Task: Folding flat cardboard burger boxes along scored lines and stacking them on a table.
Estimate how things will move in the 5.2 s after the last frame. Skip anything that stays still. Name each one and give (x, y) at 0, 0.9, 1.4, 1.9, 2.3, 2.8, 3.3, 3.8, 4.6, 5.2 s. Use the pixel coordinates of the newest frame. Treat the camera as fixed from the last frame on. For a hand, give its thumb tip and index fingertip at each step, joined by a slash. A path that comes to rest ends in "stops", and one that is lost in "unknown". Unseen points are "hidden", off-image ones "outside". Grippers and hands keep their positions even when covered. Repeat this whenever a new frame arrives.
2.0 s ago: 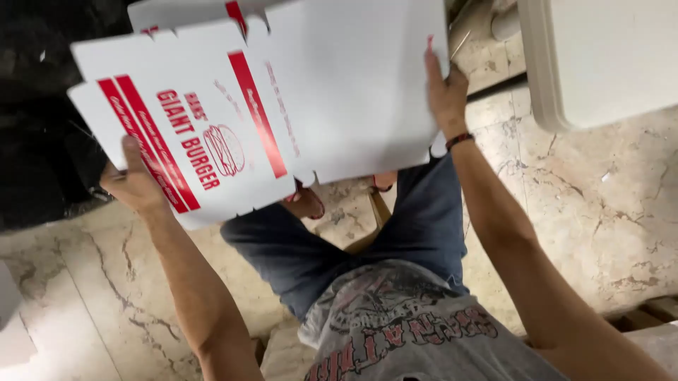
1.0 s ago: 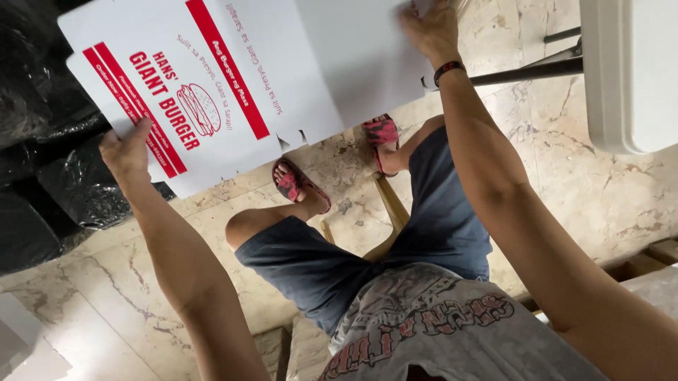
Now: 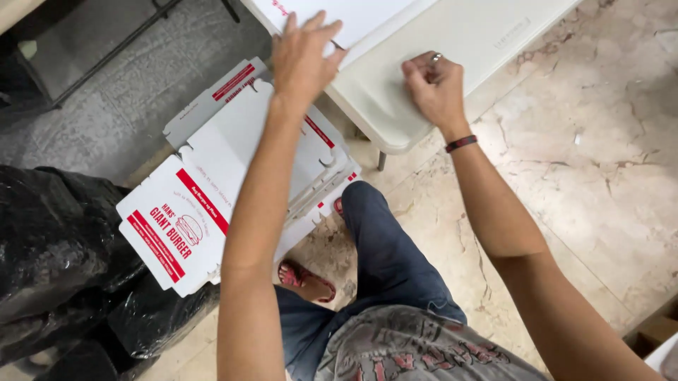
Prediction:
bunch of flat white-and-red burger boxes: (360, 15) (360, 15) (331, 13) (349, 8) (366, 3) (443, 76) (474, 56) (382, 198) (294, 345) (300, 326)
right hand: (406, 66)/(410, 87) (403, 70)/(423, 97) (402, 64)/(417, 92) (407, 10)/(382, 38) (431, 9)/(431, 2) (539, 119)/(522, 121) (594, 84)/(655, 77) (509, 179)/(504, 161) (393, 261)/(388, 228) (473, 169)/(459, 135)

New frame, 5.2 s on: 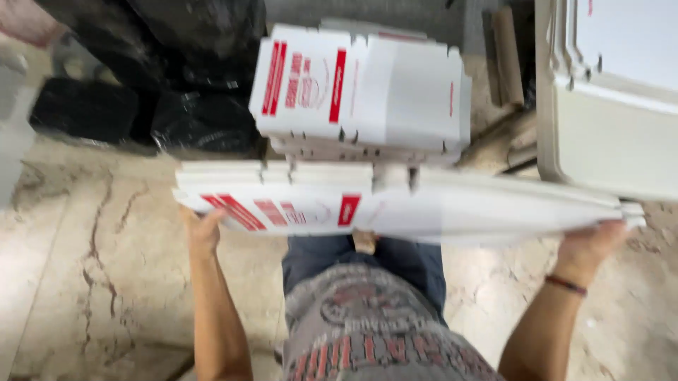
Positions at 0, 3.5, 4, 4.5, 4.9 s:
bunch of flat white-and-red burger boxes: (387, 206) (358, 207) (358, 207) (358, 207) (358, 220)

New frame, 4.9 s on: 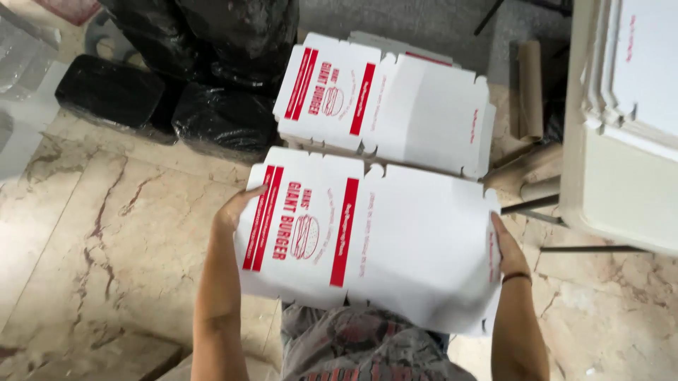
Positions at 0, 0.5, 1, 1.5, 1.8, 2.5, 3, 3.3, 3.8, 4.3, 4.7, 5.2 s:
bunch of flat white-and-red burger boxes: (369, 239) (394, 196) (396, 246) (397, 180) (376, 224) (346, 221) (346, 226) (366, 210) (388, 220) (410, 242) (393, 240) (382, 248)
left hand: (270, 184)/(274, 186) (214, 200)/(206, 170) (210, 220)/(222, 172) (230, 175)/(215, 166) (266, 173)/(245, 172) (250, 209)/(257, 214) (261, 191)/(262, 206) (283, 139)/(268, 123) (373, 96)/(362, 137) (363, 131)/(362, 169) (326, 153)/(336, 192) (299, 173)/(308, 212)
right hand: (495, 209)/(493, 225) (602, 236)/(615, 221) (621, 293)/(571, 237) (555, 184)/(567, 194) (460, 176)/(483, 182) (422, 135)/(431, 131) (407, 147)/(432, 156) (408, 136)/(441, 145) (398, 150)/(455, 132) (404, 186)/(444, 183) (495, 250)/(487, 229) (483, 250)/(473, 251)

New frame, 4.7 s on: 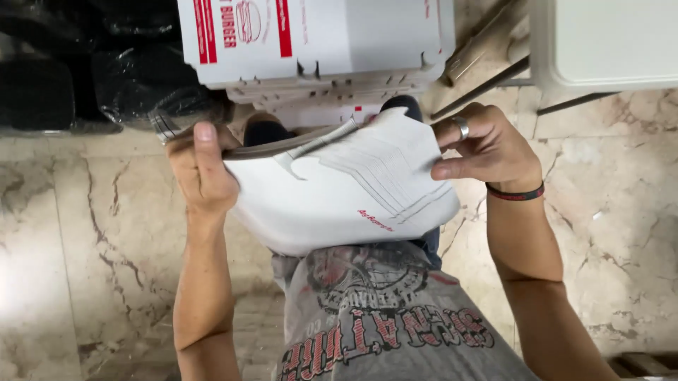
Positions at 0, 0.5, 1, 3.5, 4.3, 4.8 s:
bunch of flat white-and-red burger boxes: (318, 199) (300, 217) (306, 217) (298, 208) (297, 208) (297, 219)
left hand: (197, 127)/(241, 163) (163, 168)/(212, 200) (168, 174)/(217, 197) (206, 134)/(242, 163) (198, 138)/(239, 168) (187, 151)/(230, 179)
right hand: (432, 176)/(420, 152) (406, 188)/(404, 187) (405, 141)/(394, 98) unknown

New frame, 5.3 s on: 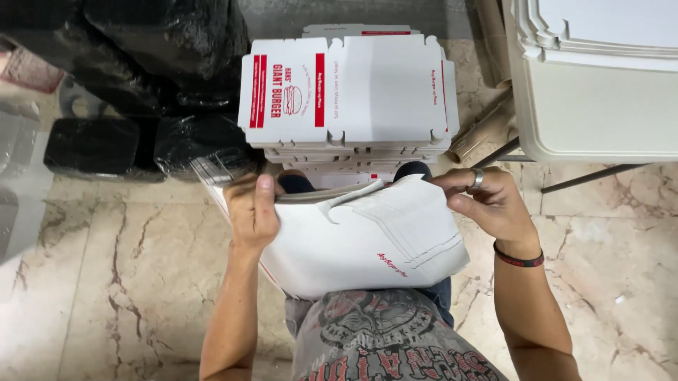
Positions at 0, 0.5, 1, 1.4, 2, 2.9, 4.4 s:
left hand: (262, 175)/(283, 202) (261, 179)/(281, 204) (265, 178)/(283, 202) (265, 176)/(283, 201) (240, 189)/(266, 218) (240, 194)/(265, 226) (257, 173)/(278, 196)
right hand: (452, 201)/(435, 186) (440, 210)/(434, 208) (447, 199)/(438, 201) (449, 198)/(439, 203) (432, 218)/(430, 229) (421, 193)/(402, 186) (421, 198)/(402, 182)

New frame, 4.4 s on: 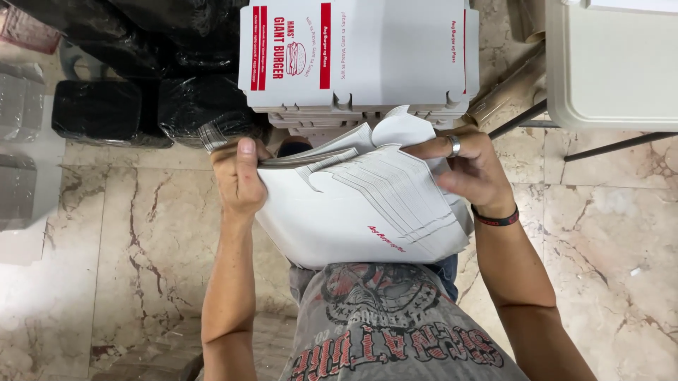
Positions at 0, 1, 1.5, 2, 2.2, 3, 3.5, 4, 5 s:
left hand: (244, 141)/(270, 165) (238, 148)/(267, 172) (237, 148)/(266, 175) (236, 150)/(265, 175) (235, 150)/(264, 178) (239, 148)/(267, 172) (240, 148)/(268, 175) (245, 148)/(271, 170) (249, 147)/(274, 168)
right hand: (422, 170)/(402, 151) (430, 187)/(404, 149) (416, 169)/(404, 132) (413, 202)/(393, 156) (419, 196)/(400, 155) (411, 166)/(402, 145) (404, 165)/(405, 130) (406, 206)/(391, 143) (408, 195)/(387, 148)

